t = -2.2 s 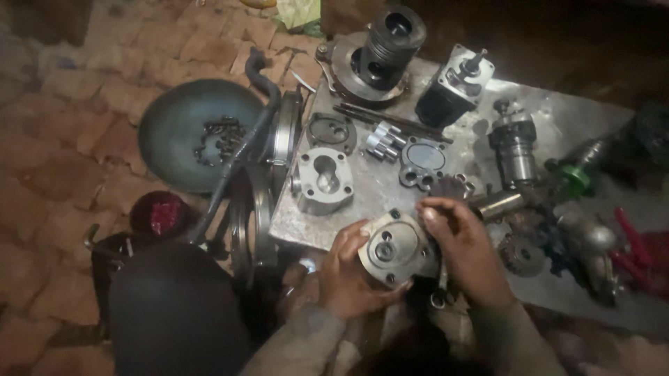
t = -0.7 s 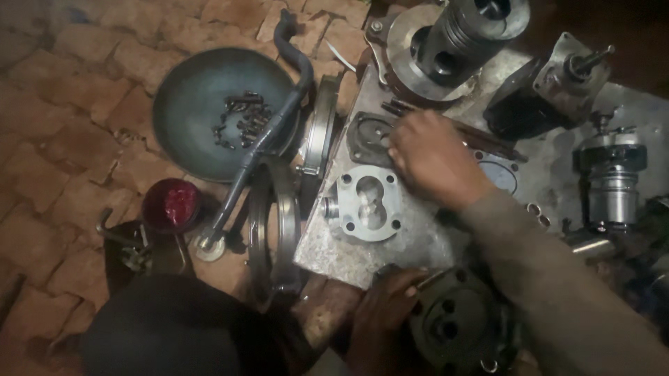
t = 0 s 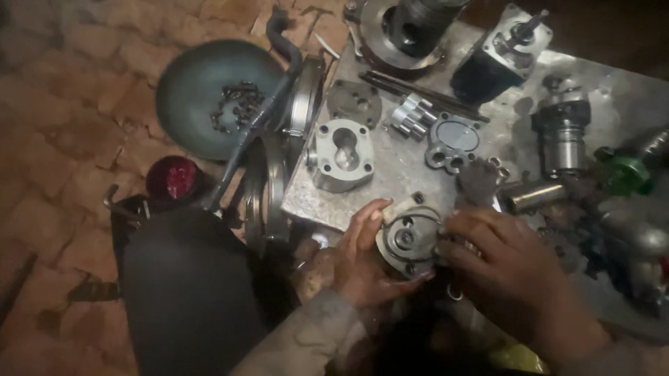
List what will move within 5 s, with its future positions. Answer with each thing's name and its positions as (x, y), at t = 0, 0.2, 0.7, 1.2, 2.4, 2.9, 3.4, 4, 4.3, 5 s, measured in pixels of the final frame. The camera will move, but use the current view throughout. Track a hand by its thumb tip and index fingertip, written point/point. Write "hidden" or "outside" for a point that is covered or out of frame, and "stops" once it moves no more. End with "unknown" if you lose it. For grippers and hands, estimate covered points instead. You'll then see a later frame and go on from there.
dark grey rag: (478, 183) (478, 183) (478, 183) (478, 183) (478, 183) (478, 183) (487, 184) (455, 216) (498, 214) (483, 223)
left hand: (429, 275)/(379, 213) (427, 278)/(385, 223) (427, 281)/(387, 231) (427, 280)/(389, 224) (415, 268)/(392, 226) (427, 274)/(385, 226) (428, 278)/(389, 227) (430, 280)/(395, 230) (428, 281)/(380, 223) (426, 280)/(401, 217)
right hand: (455, 270)/(441, 241) (453, 257)/(442, 234) (447, 245)/(440, 223) (442, 245)/(422, 205) (409, 290)/(400, 249) (460, 259)/(455, 235) (466, 211)/(478, 180) (460, 261)/(465, 234) (483, 221)/(490, 196) (455, 254)/(467, 232)

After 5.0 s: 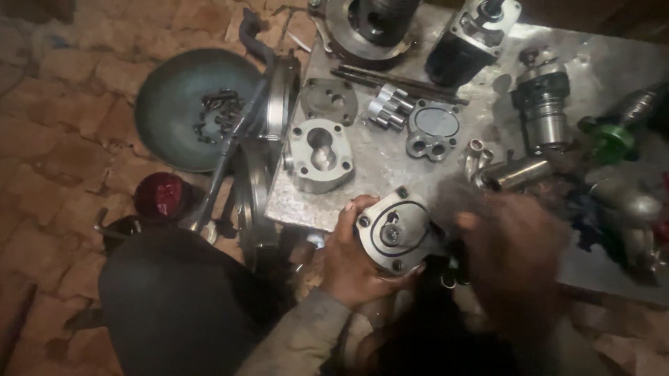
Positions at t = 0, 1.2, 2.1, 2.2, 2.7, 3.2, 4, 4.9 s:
dark grey rag: (460, 207) (510, 192) (438, 164) stops
right hand: (439, 241)/(448, 217) (523, 199)/(530, 198) (444, 222)/(426, 213) (463, 225)/(449, 223) (426, 218)/(440, 175) (424, 229)/(426, 195) (424, 226)/(424, 197) (427, 230)/(436, 168)

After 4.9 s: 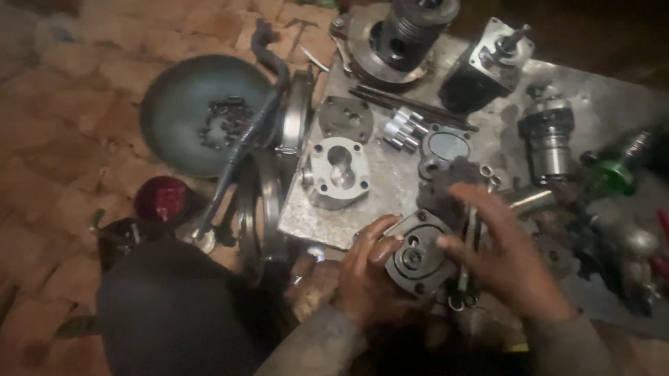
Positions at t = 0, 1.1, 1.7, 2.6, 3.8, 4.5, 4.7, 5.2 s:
dark grey rag: (450, 188) (511, 207) (564, 203) (564, 203) hidden hidden hidden hidden
silver figure-eight bushing block: (432, 168) (432, 168) (432, 168) (445, 190) (449, 168) (453, 179) stops
left hand: (433, 291)/(397, 237) (431, 290)/(395, 241) (429, 287)/(394, 239) (445, 304)/(384, 230) (430, 201)/(433, 158) (427, 209)/(443, 154) (419, 198)/(427, 178) (418, 193)/(422, 182)
right hand: (437, 252)/(448, 194) (496, 217)/(511, 196) (456, 206)/(472, 181) (436, 206)/(448, 176) (458, 193)/(472, 182) (440, 207)/(460, 165) (444, 208)/(463, 168) (447, 204)/(461, 173)

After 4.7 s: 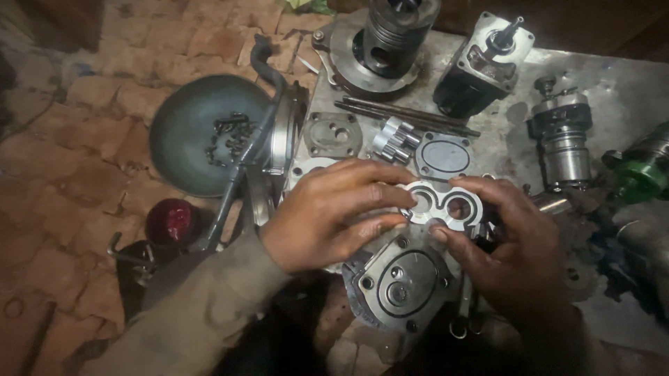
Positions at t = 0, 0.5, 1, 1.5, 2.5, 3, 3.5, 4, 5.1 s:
dark grey rag: hidden hidden hidden hidden hidden (596, 226) (426, 166) (425, 156) (526, 133)
silver figure-eight bushing block: (440, 206) (440, 209) (450, 205) (447, 209) (443, 209) (375, 145) hidden hidden (412, 159)
left hand: (403, 227)/(410, 205) (404, 220)/(408, 208) (398, 215)/(414, 199) (409, 220)/(419, 184) (417, 223)/(420, 183) (362, 164)/(370, 148) (409, 200)/(420, 156) (386, 192)/(390, 140) (396, 172)/(408, 168)
right hand: (437, 233)/(457, 188) (439, 230)/(454, 194) (447, 231)/(457, 191) (440, 232)/(471, 189) (463, 212)/(459, 182) (537, 263)/(572, 231) (434, 184)/(469, 124) (447, 147)/(459, 106) (510, 134)/(508, 104)

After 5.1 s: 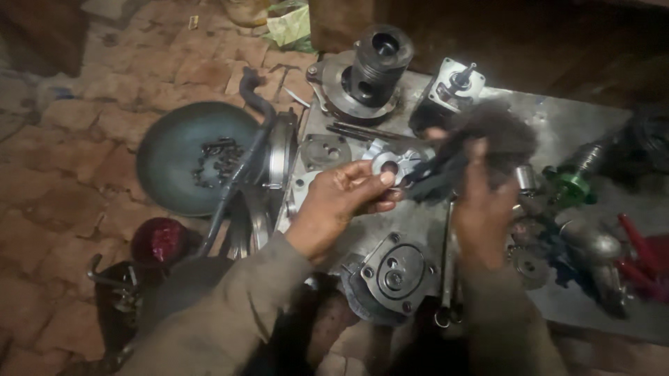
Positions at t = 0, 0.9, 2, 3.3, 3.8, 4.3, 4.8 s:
dark grey rag: (481, 144) (493, 165) (474, 215) stops
silver figure-eight bushing block: (397, 168) (365, 167) (390, 209) (393, 201) stops
dark metal plate with holes: (325, 151) (325, 151) (325, 151) (382, 138) (460, 220) (394, 266) (394, 262)
left hand: (386, 179)/(392, 178) (354, 181)/(355, 153) (347, 161)/(338, 128) (362, 177)/(375, 85) (423, 272)/(425, 149) (385, 311)/(365, 234) (384, 302)/(363, 239)
right hand: (470, 146)/(466, 127) (484, 164)/(495, 147) (394, 216)/(395, 207) (435, 171)/(413, 146) (505, 204)/(436, 178) (363, 291)/(420, 245) (366, 294)/(412, 239)

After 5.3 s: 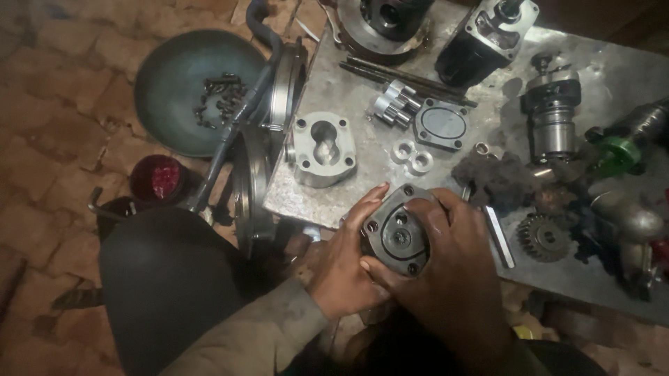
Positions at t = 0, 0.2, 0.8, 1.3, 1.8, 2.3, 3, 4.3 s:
dark grey rag: (495, 181) (495, 181) (485, 176) (478, 172) (356, 246) (378, 239) (551, 168) (552, 164)
dark metal plate with holes: (405, 230) (408, 231) (404, 237) (404, 229) (418, 222) (401, 221) (400, 229) (408, 234)
left hand: (392, 272)/(374, 203) (410, 282)/(377, 204) (412, 284)/(372, 207) (421, 281)/(371, 205) (395, 275)/(388, 225) (408, 272)/(395, 212) (416, 277)/(366, 201) (308, 119)/(287, 85)
right hand: (374, 271)/(413, 209) (416, 248)/(445, 195) (405, 154)/(408, 141) (481, 191)/(495, 160) (373, 280)/(368, 243) (394, 284)/(394, 247) (559, 146)/(580, 105) (417, 144)/(456, 106)

